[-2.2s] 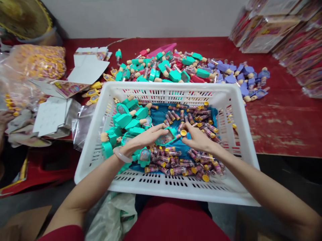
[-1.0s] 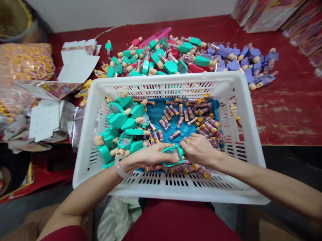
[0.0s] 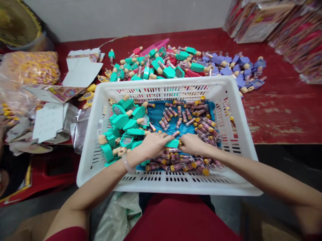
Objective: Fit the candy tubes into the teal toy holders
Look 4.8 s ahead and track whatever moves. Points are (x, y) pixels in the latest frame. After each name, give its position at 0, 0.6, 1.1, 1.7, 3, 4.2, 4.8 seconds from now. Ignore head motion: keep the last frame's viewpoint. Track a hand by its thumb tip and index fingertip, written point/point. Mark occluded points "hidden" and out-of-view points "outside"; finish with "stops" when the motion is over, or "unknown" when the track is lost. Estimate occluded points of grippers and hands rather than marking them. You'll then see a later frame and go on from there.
teal toy holder: (172, 143) (175, 102) (177, 111) stops
teal toy holder: hidden (139, 114) (159, 125) (171, 133) (168, 139) (170, 134) (161, 142)
candy tube with yellow cap: hidden (187, 109) (188, 117) stops
candy tube with yellow cap: hidden hidden (184, 129) (185, 127) (180, 137) (184, 133) (175, 141)
left hand: (166, 147)/(174, 139) (141, 125)/(139, 121) (154, 117)/(148, 121) (170, 141)/(169, 135) (170, 138)/(160, 143) (173, 139)/(169, 134) (167, 146)/(164, 143)
right hand: (179, 146)/(183, 147) (194, 116)/(196, 110) (183, 134)/(184, 128) (182, 133)/(176, 125) (181, 139)/(176, 135) (183, 137)/(179, 133) (176, 143)/(172, 139)

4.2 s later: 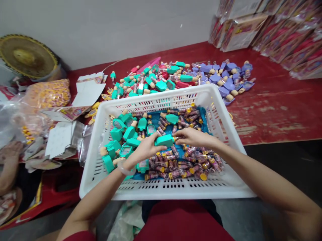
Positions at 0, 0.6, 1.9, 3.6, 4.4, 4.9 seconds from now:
teal toy holder: (164, 141) (155, 149) hidden hidden hidden hidden
teal toy holder: (151, 131) (151, 131) hidden (152, 135) (153, 142) (156, 146)
candy tube with yellow cap: (177, 139) (167, 147) hidden hidden hidden hidden
left hand: (166, 146)/(163, 141) (159, 152)/(158, 149) (173, 124)/(175, 117) (145, 115)/(153, 124) (149, 141)/(156, 135) (161, 154)/(155, 154)
right hand: (176, 142)/(173, 139) (169, 149)/(165, 145) (190, 101)/(190, 114) (164, 141)/(164, 138) unknown

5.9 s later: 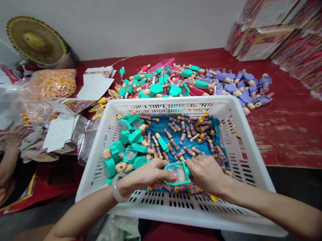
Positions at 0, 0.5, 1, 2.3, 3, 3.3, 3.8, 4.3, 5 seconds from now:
teal toy holder: (177, 173) (177, 180) (177, 166) (174, 167) (176, 193) (179, 196) hidden hidden hidden
teal toy holder: (163, 143) (163, 143) (163, 143) (163, 143) (163, 143) (163, 143) (163, 143) (164, 146) (172, 158)
left hand: (178, 177)/(172, 179) (180, 185)/(176, 180) (166, 168)/(176, 162) (177, 178)/(174, 171) (182, 209)/(175, 198) (169, 198)/(181, 186) (161, 102)/(155, 85) (165, 149)/(163, 144) (177, 169)/(167, 163)
right hand: (193, 168)/(190, 170) (190, 182)/(191, 181) (187, 169)/(188, 169) (189, 170)/(188, 169) (197, 206)/(195, 195) (192, 199)/(197, 214) (204, 132)/(202, 129) (199, 136)/(199, 130) (195, 127)/(196, 120)

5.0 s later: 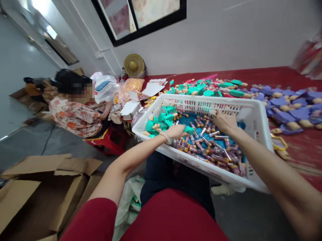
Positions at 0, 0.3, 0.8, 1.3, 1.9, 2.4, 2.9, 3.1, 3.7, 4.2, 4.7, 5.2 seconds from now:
teal toy holder: (188, 130) (189, 126) (188, 119) (189, 108) (189, 121) (192, 132) (192, 135) (190, 136) (195, 129) hidden hidden hidden
teal toy holder: hidden hidden hidden hidden hidden hidden hidden hidden hidden (172, 111) (176, 106) (187, 111)
candy tube with yellow cap: (215, 114) (219, 120) (210, 113) (207, 113) (200, 121) (202, 134) (203, 134) (204, 134) (206, 133) hidden hidden hidden
candy tube with yellow cap: hidden hidden hidden hidden hidden hidden hidden hidden hidden (199, 117) (193, 115) (198, 116)
left hand: (190, 136)/(183, 133) (190, 132)/(183, 129) (186, 124)/(185, 117) (188, 113)/(191, 107) (192, 121)/(192, 119) (196, 127)/(197, 132) (197, 130)/(195, 135) (195, 130)/(193, 136) (194, 126)/(195, 114) (172, 120)/(175, 119) (179, 106)/(179, 107) (187, 107)/(189, 109)
right hand: (215, 117)/(218, 114) (218, 116)/(222, 111) (205, 115)/(209, 110) (206, 111)/(206, 109) (200, 123)/(196, 122) (205, 132)/(204, 134) (205, 136)/(204, 138) (203, 139)/(201, 139) (206, 137)/(209, 136) (199, 115)/(198, 116) (193, 117)/(193, 113) (195, 118)/(196, 115)

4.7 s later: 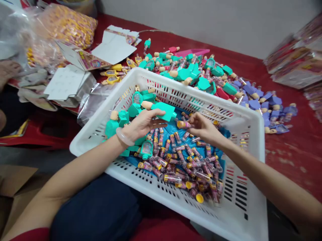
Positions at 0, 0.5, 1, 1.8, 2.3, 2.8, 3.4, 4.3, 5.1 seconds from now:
teal toy holder: (163, 111) (181, 124) (184, 128) (183, 125) (185, 127) (237, 76) hidden hidden hidden
teal toy holder: (146, 149) hidden hidden hidden hidden (146, 152) (167, 143) (180, 136) (180, 146)
candy tube with yellow cap: (184, 125) (196, 134) (199, 138) (197, 134) (199, 140) (223, 100) hidden hidden hidden
candy tube with yellow cap: hidden hidden hidden hidden hidden hidden (193, 126) (195, 138) (197, 140)
left hand: (168, 114)/(166, 113) (186, 125)/(186, 125) (191, 130)/(190, 131) (191, 125)/(190, 125) (190, 129)/(190, 127) (158, 142)/(156, 139) (166, 150)/(159, 142) (183, 140)/(182, 134) (186, 145)/(175, 149)
right hand: (184, 128)/(185, 121) (192, 139)/(191, 129) (195, 142)/(197, 138) (189, 140)/(195, 142) (188, 147)/(196, 148) (209, 112)/(210, 103) (191, 135)/(190, 128) (196, 139)/(195, 138) (195, 145)/(194, 146)

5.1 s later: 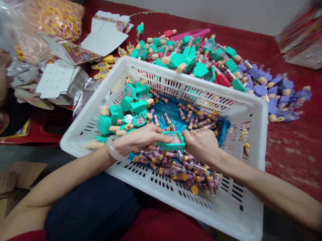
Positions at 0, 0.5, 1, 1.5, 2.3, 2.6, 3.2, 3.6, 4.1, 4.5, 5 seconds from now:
teal toy holder: (172, 140) (177, 133) (173, 139) (175, 137) hidden hidden hidden hidden hidden hidden hidden
teal toy holder: hidden hidden hidden hidden hidden (142, 99) (159, 107) (169, 114) (169, 118) (173, 113) (179, 136)
candy tube with yellow cap: hidden hidden hidden hidden hidden (176, 132) (182, 121) (185, 123) (183, 126) (190, 122) hidden
left hand: (175, 140)/(165, 144) (168, 138)/(175, 129) (178, 147)/(171, 146) (179, 144)/(175, 142) (152, 112)/(150, 102) (144, 89)/(151, 97) (159, 105)/(156, 99) (172, 109)/(169, 112) (172, 114)/(171, 117) (173, 109)/(171, 113) (181, 153)/(175, 144)
right hand: (188, 139)/(188, 140) (185, 138)/(189, 139) (188, 140)/(189, 140) (188, 136)/(189, 135) (185, 115)/(183, 105) (176, 135)/(175, 133) (181, 128)/(177, 122) (178, 126)/(179, 120) (179, 127)/(183, 124) (182, 126)/(184, 124) (191, 136)/(190, 134)

